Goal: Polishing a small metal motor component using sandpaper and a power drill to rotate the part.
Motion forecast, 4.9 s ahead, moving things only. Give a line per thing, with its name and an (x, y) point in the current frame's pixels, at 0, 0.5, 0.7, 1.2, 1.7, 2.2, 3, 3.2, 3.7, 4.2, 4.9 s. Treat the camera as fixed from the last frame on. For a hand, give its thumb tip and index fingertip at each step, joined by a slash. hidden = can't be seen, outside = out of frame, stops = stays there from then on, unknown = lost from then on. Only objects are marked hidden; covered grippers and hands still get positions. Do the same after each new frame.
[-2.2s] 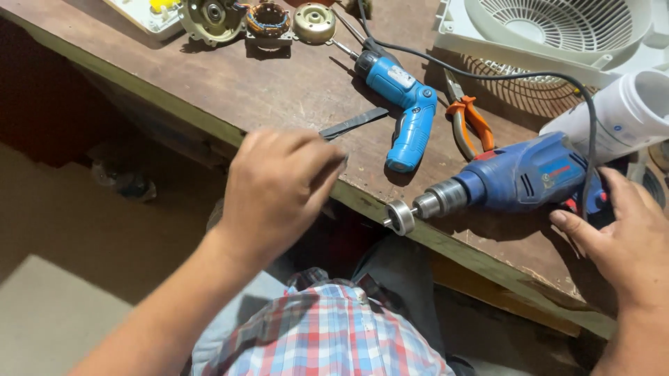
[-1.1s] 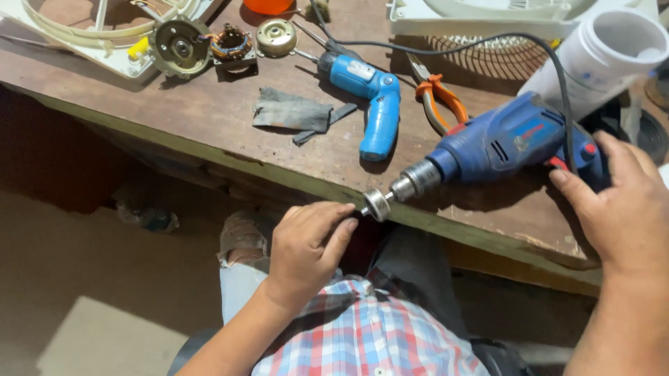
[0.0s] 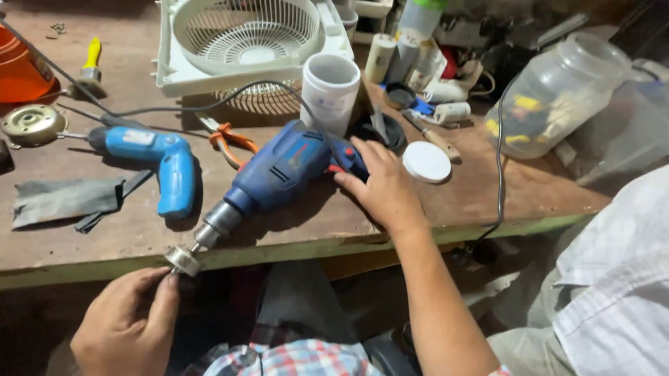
dark blue corded power drill: (284, 167) (271, 186) (282, 175) (312, 170) (286, 150) (294, 153) (290, 151) (293, 150) (283, 147) (275, 150) (288, 151)
small metal rotor with shaft: (183, 261) (188, 261) (190, 261) (195, 261) (199, 267) (204, 267) (230, 286) (229, 286) (257, 297) (268, 301) (238, 298)
left hand: (170, 274)/(168, 270) (322, 117)/(315, 97) (362, 70)/(349, 23) (234, 289)/(191, 240) (233, 275)/(203, 246) (245, 253)/(232, 284) (254, 273)/(264, 276) (244, 270)/(268, 276) (292, 262)/(302, 272) (307, 268)/(315, 297) (266, 269)/(268, 267)
right hand: (339, 175)/(353, 139) (402, 155)/(424, 114) (426, 147)/(455, 109) (338, 170)/(360, 133) (251, 235)/(222, 198) (241, 231)/(240, 224) (243, 226)/(246, 228) (239, 224)/(245, 228) (252, 246)/(246, 234) (243, 230)/(245, 235) (261, 240)/(245, 233)

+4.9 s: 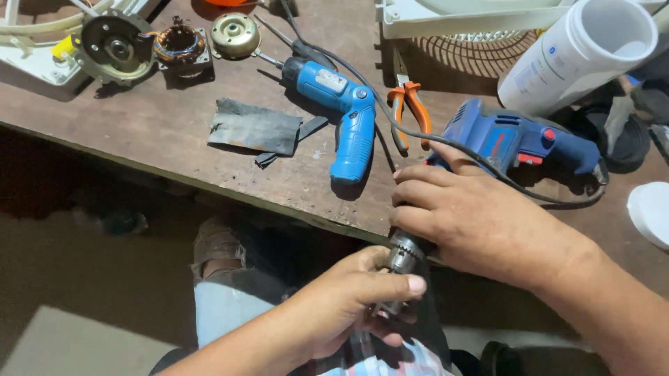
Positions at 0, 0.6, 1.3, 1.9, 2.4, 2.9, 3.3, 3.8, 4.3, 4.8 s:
dark blue corded power drill: (486, 144) (489, 150) (487, 148) (479, 141) (486, 151) (482, 155) (466, 165) stops
small metal rotor with shaft: (389, 305) (367, 286) (371, 283) (402, 301) (376, 294) (330, 303) (301, 314) (289, 335) (291, 327) (318, 355)
left hand: (421, 282)/(413, 270) (394, 246)/(389, 259) (393, 248)/(387, 261) (438, 253)/(437, 289) (415, 256)/(403, 290) (347, 235)/(378, 281) (285, 242)/(362, 261) (282, 267)/(346, 276) (305, 260)/(363, 316) (323, 273)/(376, 350)
right hand: (416, 239)/(403, 225) (407, 252)/(380, 204) (391, 251)/(377, 229) (395, 223)/(408, 217) (401, 239)/(392, 223) (419, 242)/(378, 197) (374, 308)/(375, 276) (312, 326)/(311, 314) (312, 328)/(312, 321) (338, 355)/(330, 346)

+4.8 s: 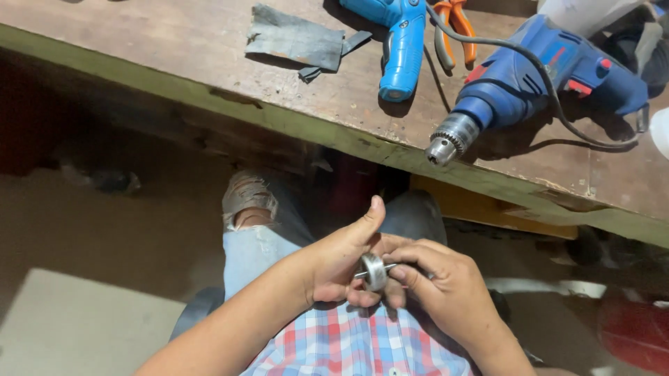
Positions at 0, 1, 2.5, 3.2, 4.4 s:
small metal rotor with shaft: (374, 272) (389, 224) (391, 235) (416, 208) (431, 168)
left hand: (376, 194)/(430, 265) (389, 239)/(385, 216) (370, 234)/(374, 225) (414, 221)/(420, 193) (431, 166)/(437, 159)
right hand: (394, 270)/(384, 264) (408, 233)/(400, 248) (412, 239)/(403, 252) (413, 232)/(398, 238) (508, 190)/(502, 163)

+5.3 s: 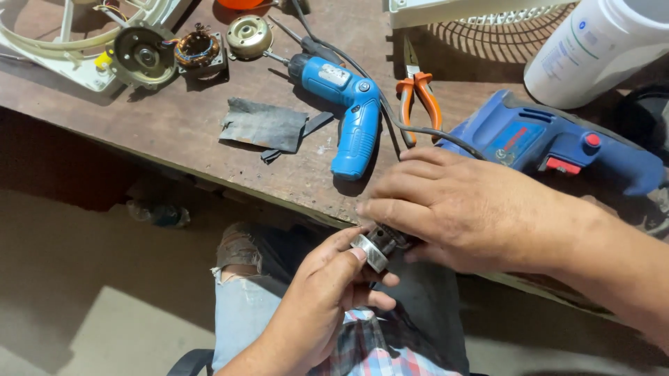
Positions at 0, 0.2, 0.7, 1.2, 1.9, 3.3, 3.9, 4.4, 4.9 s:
dark blue corded power drill: (502, 141) (504, 137) (506, 141) (508, 140) (498, 141) (531, 157) (537, 168) (507, 153) (483, 144)
small metal rotor with shaft: (369, 253) (371, 250) (368, 246) (375, 258) (385, 279) (353, 259) stops
gray sandpaper sheet: (263, 125) (263, 125) (263, 125) (263, 125) (263, 125) (286, 128) (221, 98) (321, 249) (316, 300)
left hand: (364, 249)/(386, 231) (364, 246)/(385, 232) (363, 245)/(388, 233) (383, 239)/(386, 259) (399, 257)/(401, 276) (282, 161)/(280, 121) (194, 92)/(190, 83) (300, 255)/(316, 240) (333, 269)/(294, 300)
right hand: (410, 260)/(362, 210) (384, 221)/(396, 215) (396, 249)/(372, 210) (403, 250)/(387, 205) (408, 227)/(383, 221) (547, 199)/(583, 106) (538, 187)/(573, 111) (534, 178)/(574, 104) (534, 169)/(577, 104)

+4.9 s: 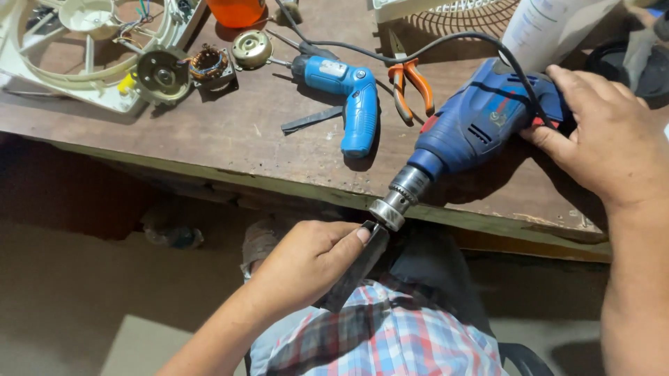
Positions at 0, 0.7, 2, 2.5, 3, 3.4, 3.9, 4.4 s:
gray sandpaper sheet: (355, 263) (368, 236) (365, 227) (366, 225) (370, 220) stops
left hand: (367, 233)/(338, 263) (366, 237)/(362, 241) (363, 228)/(361, 233) (362, 228)/(362, 232) (367, 223)/(365, 229) (369, 222)/(367, 231) (370, 223)/(366, 237) (371, 221)/(367, 238)
right hand: (528, 130)/(556, 67) (524, 140)/(550, 76) (538, 138)/(549, 84) (541, 137)/(552, 83) (541, 139)/(551, 85) stops

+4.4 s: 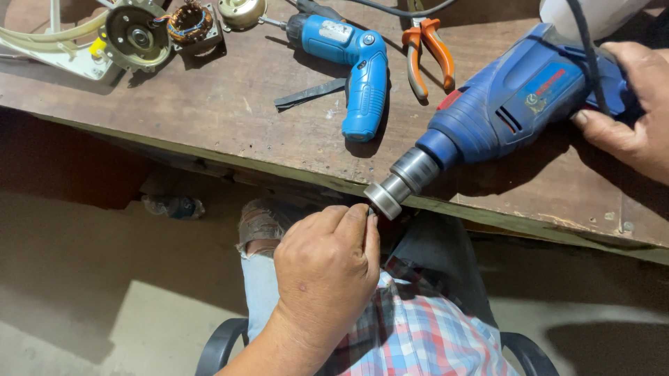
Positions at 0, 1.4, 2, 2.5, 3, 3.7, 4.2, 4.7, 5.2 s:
gray sandpaper sheet: (370, 212) (370, 211) (361, 219) (369, 212) (360, 220) (359, 221) (370, 210) (359, 219) (356, 224)
left hand: (367, 213)/(362, 231) (366, 211)/(361, 231) (356, 218)/(356, 225) (366, 212)/(361, 226) (356, 219)/(356, 224) (354, 221)/(353, 225) (365, 210)/(362, 224) (356, 220)/(354, 219) (351, 226)/(351, 224)

